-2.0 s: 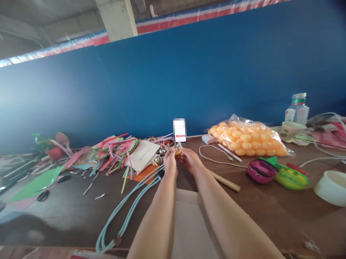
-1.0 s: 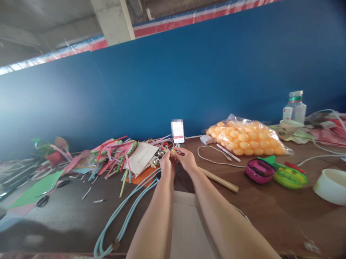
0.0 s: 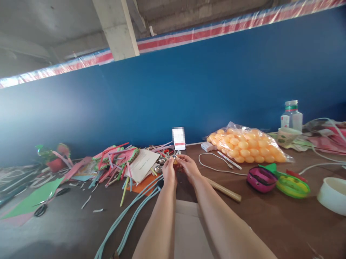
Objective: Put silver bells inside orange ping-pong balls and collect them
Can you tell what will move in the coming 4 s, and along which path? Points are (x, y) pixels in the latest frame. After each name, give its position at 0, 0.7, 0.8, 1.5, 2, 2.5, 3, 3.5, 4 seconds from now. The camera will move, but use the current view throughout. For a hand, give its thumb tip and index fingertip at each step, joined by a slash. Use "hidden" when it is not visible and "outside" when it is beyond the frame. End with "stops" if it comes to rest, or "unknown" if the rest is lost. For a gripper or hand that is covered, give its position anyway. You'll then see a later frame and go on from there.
wooden-handled hammer: (210, 182) (210, 182) (210, 182) (209, 187) (201, 176) (203, 174) (204, 173) stops
right hand: (175, 158)/(176, 157) (177, 157)/(177, 158) (178, 156)/(177, 157) (187, 169)/(187, 166) (183, 158)/(181, 153) stops

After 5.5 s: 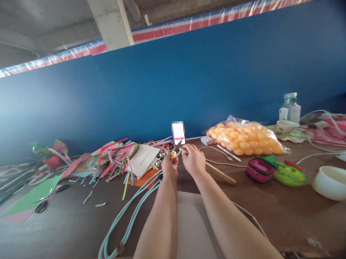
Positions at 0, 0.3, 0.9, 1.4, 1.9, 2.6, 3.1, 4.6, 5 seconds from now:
wooden-handled hammer: (206, 165) (206, 164) (205, 164) (204, 165) (210, 176) (219, 184) stops
left hand: (169, 152)/(170, 152) (169, 152)/(170, 153) (169, 152)/(171, 153) (169, 153)/(170, 154) (169, 154)/(170, 155) (172, 152)/(173, 153) (174, 151)/(175, 151) (178, 150)/(179, 151) (179, 150)/(179, 150)
right hand: (185, 152)/(182, 149) (184, 153)/(181, 148) (184, 153)/(180, 149) (184, 154)/(181, 151) (187, 163)/(184, 161) (183, 152)/(179, 150) (182, 150)/(180, 149) (180, 150)/(181, 152) (180, 151)/(181, 152)

